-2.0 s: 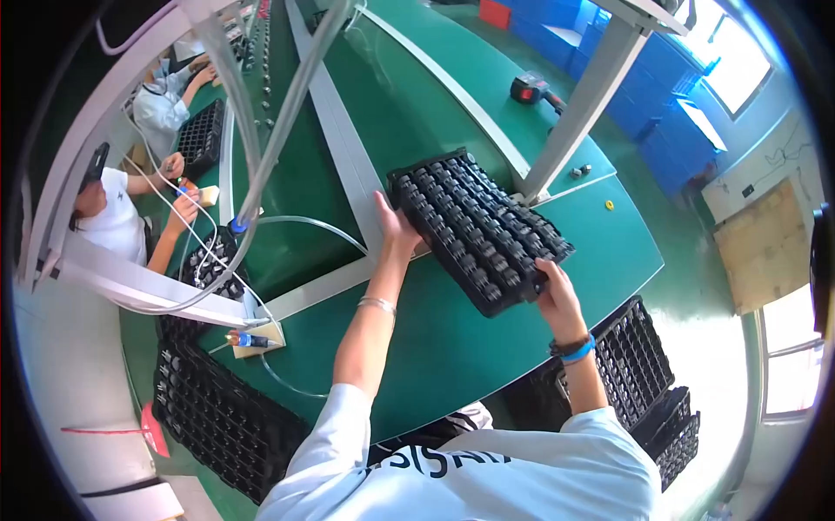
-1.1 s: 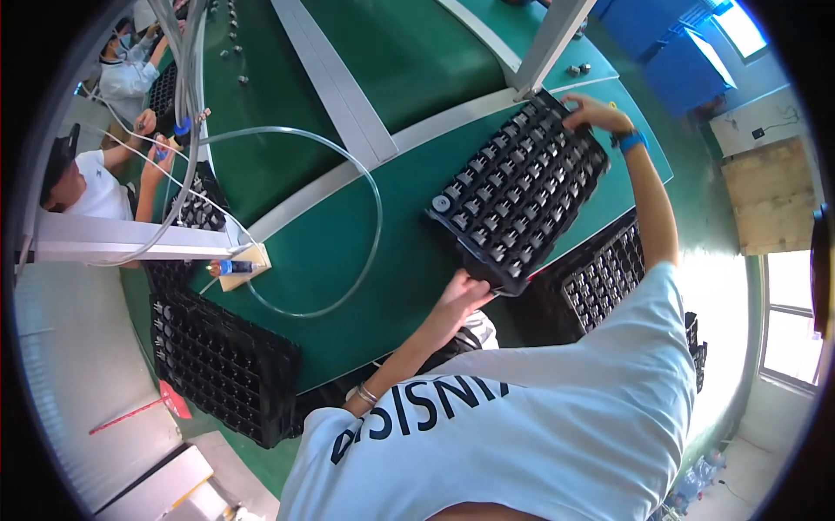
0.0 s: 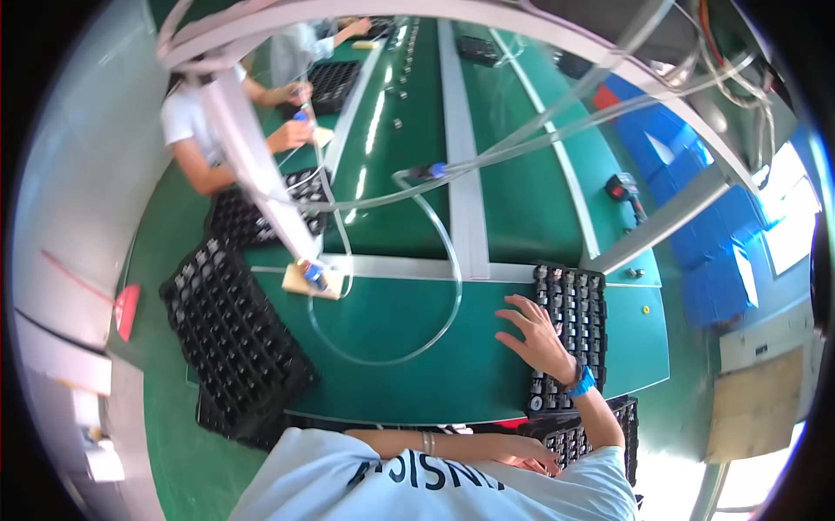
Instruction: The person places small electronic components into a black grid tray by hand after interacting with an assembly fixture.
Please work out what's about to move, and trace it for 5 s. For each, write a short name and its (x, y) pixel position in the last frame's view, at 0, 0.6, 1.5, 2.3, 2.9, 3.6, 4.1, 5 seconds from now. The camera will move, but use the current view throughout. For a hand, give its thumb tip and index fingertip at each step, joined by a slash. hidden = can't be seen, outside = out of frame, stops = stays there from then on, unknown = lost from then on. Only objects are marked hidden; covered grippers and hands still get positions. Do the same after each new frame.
blue and orange wired socket tester: (312, 272) (312, 272) (312, 272) (310, 277) (380, 195) (295, 312) (283, 332) (307, 274)
small grey two-pin plug: hidden (132, 361) (132, 361) (179, 324) (182, 338) (289, 359) (295, 362) hidden
left hand: (558, 458)/(556, 473) outside/(131, 497) (138, 375)/(130, 357) (186, 330)/(178, 319) (177, 343)/(176, 334) (297, 371)/(281, 351) (302, 370)/(287, 355) (179, 315)/(176, 306)
right hand: (502, 336)/(503, 313) outside (374, 228)/(367, 230) (318, 304)/(309, 262) (372, 196)/(378, 189) (310, 285)/(295, 297) (302, 315)/(292, 331) (316, 281)/(319, 268)

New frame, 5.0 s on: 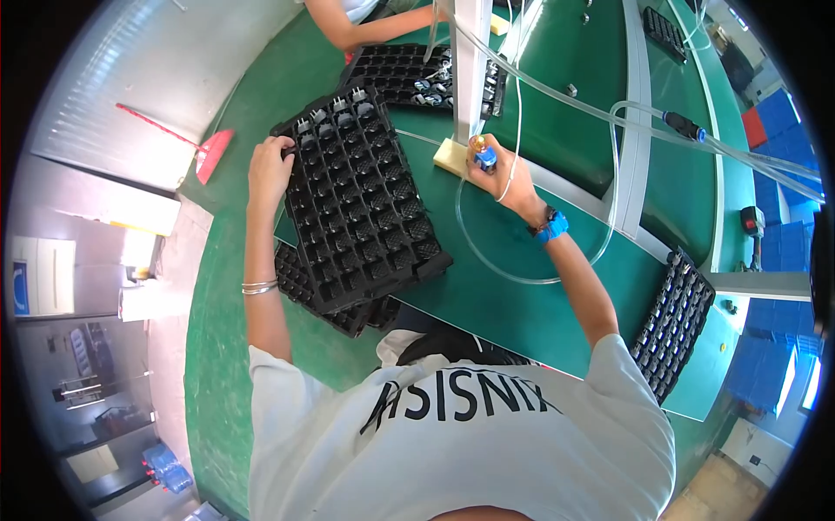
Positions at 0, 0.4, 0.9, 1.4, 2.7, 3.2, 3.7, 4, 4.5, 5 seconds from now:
small grey two-pin plug: (287, 150) (282, 147) (323, 172) (415, 265) (422, 289) (446, 287) (455, 289) (460, 287) (512, 284) (484, 294)
small white item: hidden hidden hidden hidden hidden hidden hidden (672, 469) (695, 428) (499, 155)
left hand: (290, 155)/(288, 145) (280, 149)/(278, 140) (303, 173)/(311, 161) (383, 264)/(396, 249) (388, 283)/(401, 274) (401, 285)/(418, 273) (406, 285)/(425, 276) (418, 285)/(428, 279) (459, 280)/(469, 276) (436, 295)/(466, 276)
right hand: (474, 164)/(482, 152) (468, 182)/(483, 141) (464, 166)/(477, 144) (466, 178)/(482, 141) unknown

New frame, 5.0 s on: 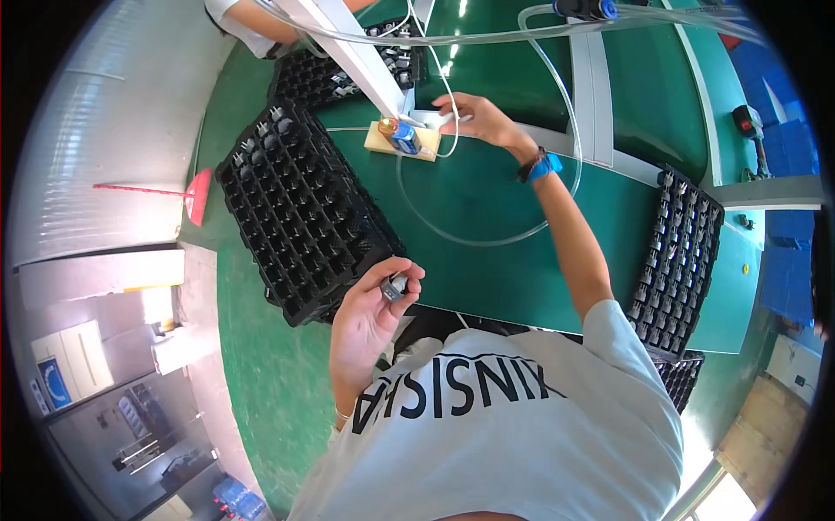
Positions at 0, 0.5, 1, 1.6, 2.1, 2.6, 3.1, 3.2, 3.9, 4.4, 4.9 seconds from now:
blue and orange wired socket tester: (401, 135) (403, 131) (402, 134) (399, 130) (402, 127) (399, 130) (424, 100) (464, 62) (431, 120) (385, 201) (424, 115)
small grey two-pin plug: (394, 287) (351, 311) (351, 304) (357, 302) (369, 302) (369, 307) (360, 295) (348, 298) (318, 266) (317, 263) (395, 139)
left hand: (374, 290)/(402, 262) (365, 315)/(387, 283) (375, 304)/(392, 279) (384, 306)/(399, 279) (390, 305)/(405, 279) (390, 305)/(407, 281) (385, 303)/(395, 277) (379, 305)/(385, 279) (380, 258)/(367, 236) (391, 250)/(373, 226) (278, 196)/(267, 177)
right hand: (444, 131)/(437, 107) (401, 146)/(406, 126) (397, 153)/(405, 122) (398, 142)/(401, 120) (400, 142)/(404, 123) (399, 139)/(406, 120) (415, 106)/(423, 94) (448, 67)/(461, 59) (444, 88)/(427, 100) (402, 179)/(380, 191) (425, 116)/(419, 115)

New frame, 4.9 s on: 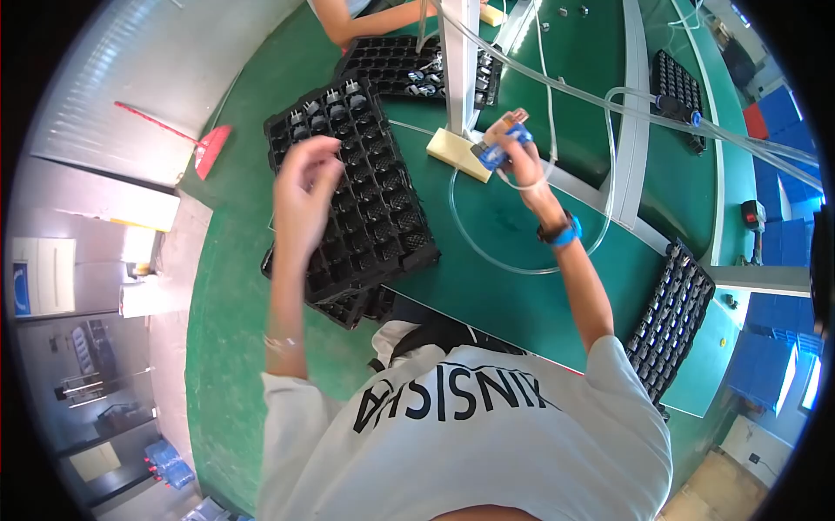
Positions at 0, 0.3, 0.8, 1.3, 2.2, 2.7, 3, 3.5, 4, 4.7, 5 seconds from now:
black grid tray filled with plugs: (678, 99) (678, 99) (678, 99) (678, 99) (678, 99) (678, 99) (678, 99) (678, 99) (678, 99) (724, 184) (716, 195)
blue and orange wired socket tester: (504, 139) (473, 143) (471, 143) (563, 97) (493, 198) (503, 151) (472, 144) (470, 145) stops
small grey two-pin plug: (480, 152) hidden hidden hidden (572, 85) (572, 85) (572, 85) (572, 85) (572, 85) hidden hidden
small grey two-pin plug: (301, 132) (296, 131) (289, 124) (364, 239) (455, 234) (475, 162) hidden hidden hidden hidden hidden
left hand: (341, 166)/(336, 145) (297, 140)/(297, 129) (284, 127)/(284, 118) (353, 244)/(356, 221) (448, 243)/(442, 220) (420, 215)/(393, 181) (414, 234)/(401, 206) (412, 232)/(404, 209) (463, 242)/(468, 227) (626, 184)/(640, 203) (631, 140)/(654, 161)
right hand: (496, 140)/(487, 137) (468, 153)/(473, 141) (454, 163)/(466, 130) (550, 95)/(561, 88) (490, 181)/(456, 190) (492, 154)/(483, 145) (464, 158)/(472, 137) (467, 175)/(484, 129) (675, 204)/(675, 198) (687, 187)/(677, 191) (685, 207)/(679, 215)

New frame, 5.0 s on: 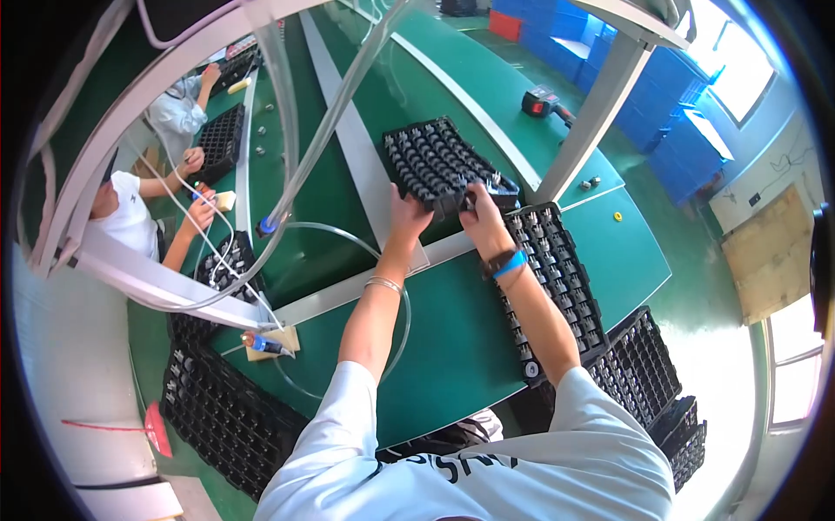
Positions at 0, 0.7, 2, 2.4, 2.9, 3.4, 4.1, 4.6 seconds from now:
black grid tray filled with plugs: (446, 167) (531, 263) (520, 299) stops
blue and orange wired socket tester: (262, 343) (262, 343) (262, 343) (262, 343) (269, 323) (306, 215) (253, 405) (253, 407)
small grey two-pin plug: (181, 393) (181, 393) (181, 393) (181, 393) (181, 387) (185, 414) (259, 437) (262, 433)
left hand: (389, 184)/(422, 176) (433, 206)/(477, 198) (442, 407)/(442, 387) (189, 434)/(181, 427) (185, 388)/(181, 387) (181, 411)/(184, 405) (285, 431)/(264, 421) (294, 429)/(260, 411)
right hand: (470, 184)/(471, 195) (554, 323)/(557, 312) (478, 329)/(478, 321) (303, 317)/(286, 296) (279, 330)/(270, 313) (304, 217)/(305, 202) (258, 369)/(257, 387) (261, 377)/(261, 393)

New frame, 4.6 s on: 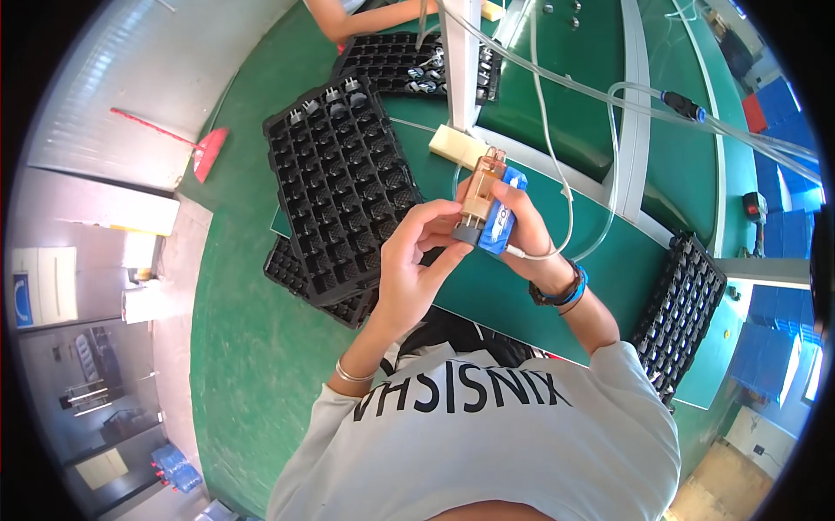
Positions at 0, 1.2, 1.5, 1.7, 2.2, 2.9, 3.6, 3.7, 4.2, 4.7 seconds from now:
blue and orange wired socket tester: (493, 201) (478, 139) (544, 100) (566, 89) (497, 171) (500, 153) (475, 140) (477, 139) (520, 111) (573, 95)
small grey two-pin plug: (466, 233) hidden hidden hidden (580, 86) stops
small grey two-pin plug: (338, 109) (347, 108) (373, 244) (401, 270) (454, 228) (475, 168) hidden hidden hidden hidden
small grey two-pin plug: (357, 100) (357, 100) (357, 100) (357, 100) (357, 100) (357, 100) (357, 96) (356, 91) (403, 198) (437, 229)
left hand: (470, 251)/(456, 206) (337, 107)/(341, 101) (350, 249)/(364, 228) (389, 274)/(393, 248) (450, 242)/(443, 216) (401, 183)/(394, 156) (354, 96)/(349, 90) (353, 89)/(350, 85) (383, 194)/(399, 175) (435, 240)/(426, 210)
right hand: (498, 178)/(460, 188) (460, 163)/(475, 127) (527, 99)/(539, 94) (554, 87)/(563, 80) (503, 150)/(473, 155) (495, 151)/(482, 145) (459, 166)/(473, 125) (461, 168)/(474, 126) (502, 111)/(515, 104) (558, 88)/(573, 86)

